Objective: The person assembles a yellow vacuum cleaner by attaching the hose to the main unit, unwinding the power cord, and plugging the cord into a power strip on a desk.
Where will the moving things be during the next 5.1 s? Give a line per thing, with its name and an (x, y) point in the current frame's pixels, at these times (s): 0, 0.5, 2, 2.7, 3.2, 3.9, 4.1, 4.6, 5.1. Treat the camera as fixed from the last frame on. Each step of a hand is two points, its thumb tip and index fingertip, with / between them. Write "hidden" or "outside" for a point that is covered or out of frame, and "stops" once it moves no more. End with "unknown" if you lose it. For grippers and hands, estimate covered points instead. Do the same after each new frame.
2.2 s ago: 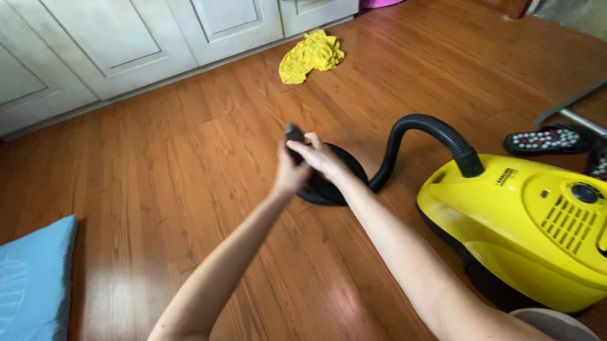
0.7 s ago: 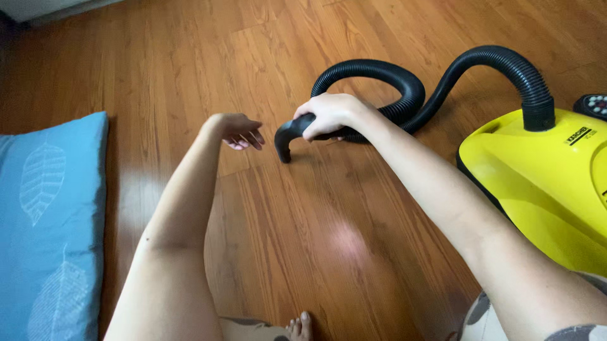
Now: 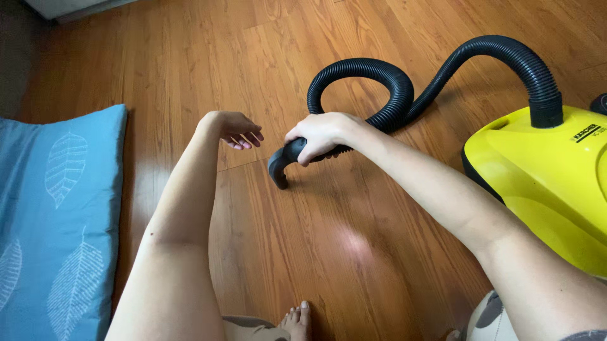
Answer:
black vacuum hose with curved handle: (400, 87) (391, 89) (343, 86) (369, 101) (417, 94) (400, 72) (401, 63) (380, 47) (334, 53)
left hand: (258, 128)/(260, 141) (244, 149)/(247, 155) (196, 182)/(201, 184) (254, 164)/(254, 157) (298, 105)/(307, 115) (307, 75)/(320, 80) (300, 71)/(314, 70) (265, 79)/(273, 78) (231, 87)/(234, 83)
right hand: (306, 163)/(290, 150) (284, 152)/(271, 134) (229, 183)/(219, 170) (272, 153)/(264, 133) (304, 114)/(308, 95) (302, 90)/(317, 71) (300, 77)/(315, 56) (278, 63)/(290, 47) (225, 81)/(234, 67)

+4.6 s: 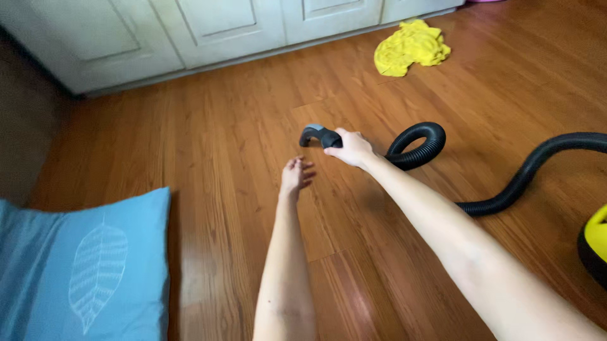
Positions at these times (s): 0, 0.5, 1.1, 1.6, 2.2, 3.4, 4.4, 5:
black vacuum hose with curved handle: (434, 140) (385, 144) (344, 150) (322, 150) (302, 138) (386, 139) (384, 125) (410, 119)
left hand: (298, 161)/(304, 159) (264, 172)/(265, 166) (177, 223)/(181, 208) (150, 245)/(151, 231) (172, 246)/(176, 234) (235, 196)/(237, 184) (257, 160)/(257, 151) (289, 145)/(289, 139)
right hand: (326, 153)/(335, 136) (270, 172)/(277, 157) (223, 210)/(223, 190) (199, 224)/(201, 209) (209, 229)/(208, 213) (272, 173)/(256, 151) (281, 138)/(281, 120) (312, 125)/(317, 111)

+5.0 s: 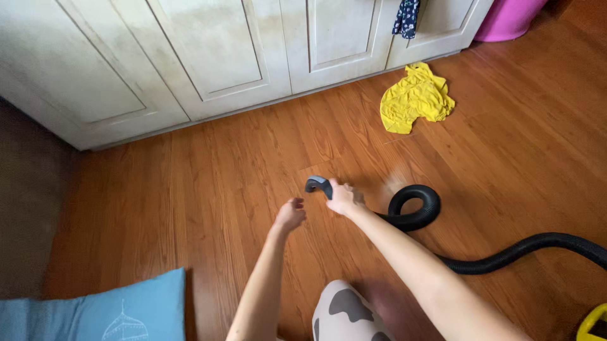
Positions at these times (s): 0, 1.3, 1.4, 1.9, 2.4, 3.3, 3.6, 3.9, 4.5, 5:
black vacuum hose with curved handle: (431, 207) (408, 166) (403, 163) (382, 144) (364, 135) (324, 138) (328, 131) (339, 132) (386, 171) (400, 198)
left hand: (302, 211)/(300, 200) (318, 161)/(314, 150) (317, 158)/(314, 147) (308, 136)/(301, 125) (275, 139)/(270, 127) (239, 159)/(236, 152) (225, 178)/(225, 170) (236, 195)/(237, 187) (273, 215)/(273, 208) (294, 235)/(292, 226)
right hand: (329, 203)/(333, 183) (328, 153)/(339, 130) (325, 149)/(336, 128) (300, 124)/(312, 108) (276, 129)/(286, 109) (240, 151)/(233, 130) (252, 150)/(241, 131) (261, 159)/(248, 138) (303, 209)/(295, 179) (314, 251)/(305, 217)

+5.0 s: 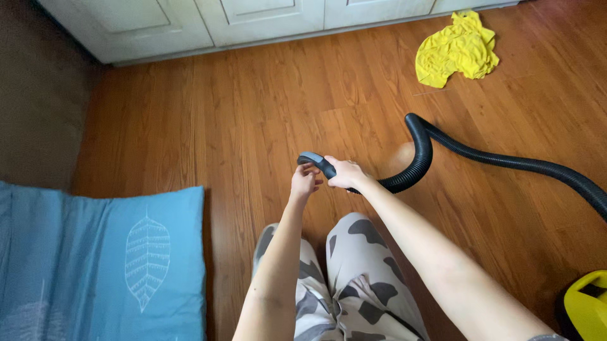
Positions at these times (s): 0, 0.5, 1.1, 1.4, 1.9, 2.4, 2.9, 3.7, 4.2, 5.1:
black vacuum hose with curved handle: (423, 147) (395, 138) (357, 136) (341, 137) (329, 137) (322, 147) (313, 157) (312, 160) (311, 160) (314, 153)
left hand: (311, 172)/(310, 164) (291, 175)/(285, 169) (251, 169)/(250, 162) (228, 162)/(232, 156) (223, 159)/(227, 153) (213, 174)/(215, 168) (193, 189)/(196, 182) (200, 180)/(203, 175) (206, 182)/(209, 175) (207, 179)/(211, 172)
right hand: (330, 184)/(326, 154) (302, 187)/(293, 158) (249, 172)/(244, 146) (226, 159)/(226, 134) (217, 153)/(217, 129) (202, 168)/(200, 145) (180, 184)/(175, 164) (193, 182)/(182, 165) (197, 192)/(178, 177) (211, 172)/(203, 155)

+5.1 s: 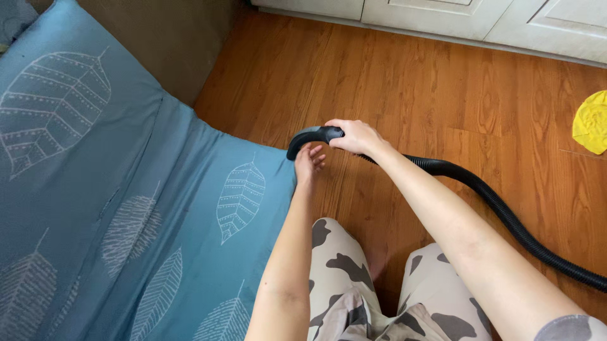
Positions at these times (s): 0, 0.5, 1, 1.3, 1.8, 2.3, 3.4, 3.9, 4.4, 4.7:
black vacuum hose with curved handle: (446, 169) (443, 179) (440, 179) (440, 173) (437, 182) (436, 183) (430, 166) (431, 179) (429, 179) (436, 169)
left hand: (307, 148)/(311, 143) (296, 148)/(302, 144) (293, 151)/(297, 146) stops
right hand: (333, 145)/(328, 126) (307, 158)/(297, 136) (309, 146)/(305, 125) (307, 143)/(303, 119) (304, 148)/(300, 130) (309, 143)/(306, 126) (313, 143)/(309, 118) (302, 153)/(296, 132) (307, 150)/(304, 130) (322, 138)/(324, 113)

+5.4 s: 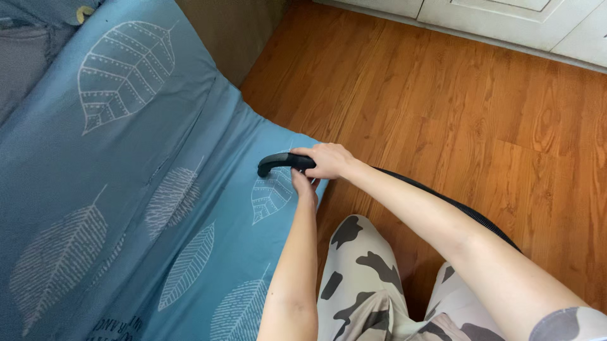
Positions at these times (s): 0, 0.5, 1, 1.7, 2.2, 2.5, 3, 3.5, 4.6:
black vacuum hose with curved handle: (446, 200) (456, 192) (459, 189) (446, 227) (449, 205) (466, 215) (468, 190) (467, 194) (511, 222)
left hand: (292, 163)/(303, 159) (303, 158)/(315, 152) (299, 155)/(310, 150) (250, 165)/(264, 160) (294, 155)/(301, 150) (289, 151)/(294, 147) (311, 153)/(316, 150) (321, 155)/(325, 153) (334, 150)/(339, 148)
right hand: (310, 174)/(292, 152) (332, 155)/(322, 129) (341, 141)/(339, 115) (275, 180)/(257, 157) (311, 160)/(299, 134) (312, 155)/(305, 127) (346, 151)/(345, 128) (338, 150)/(337, 125) (356, 156)/(359, 131)

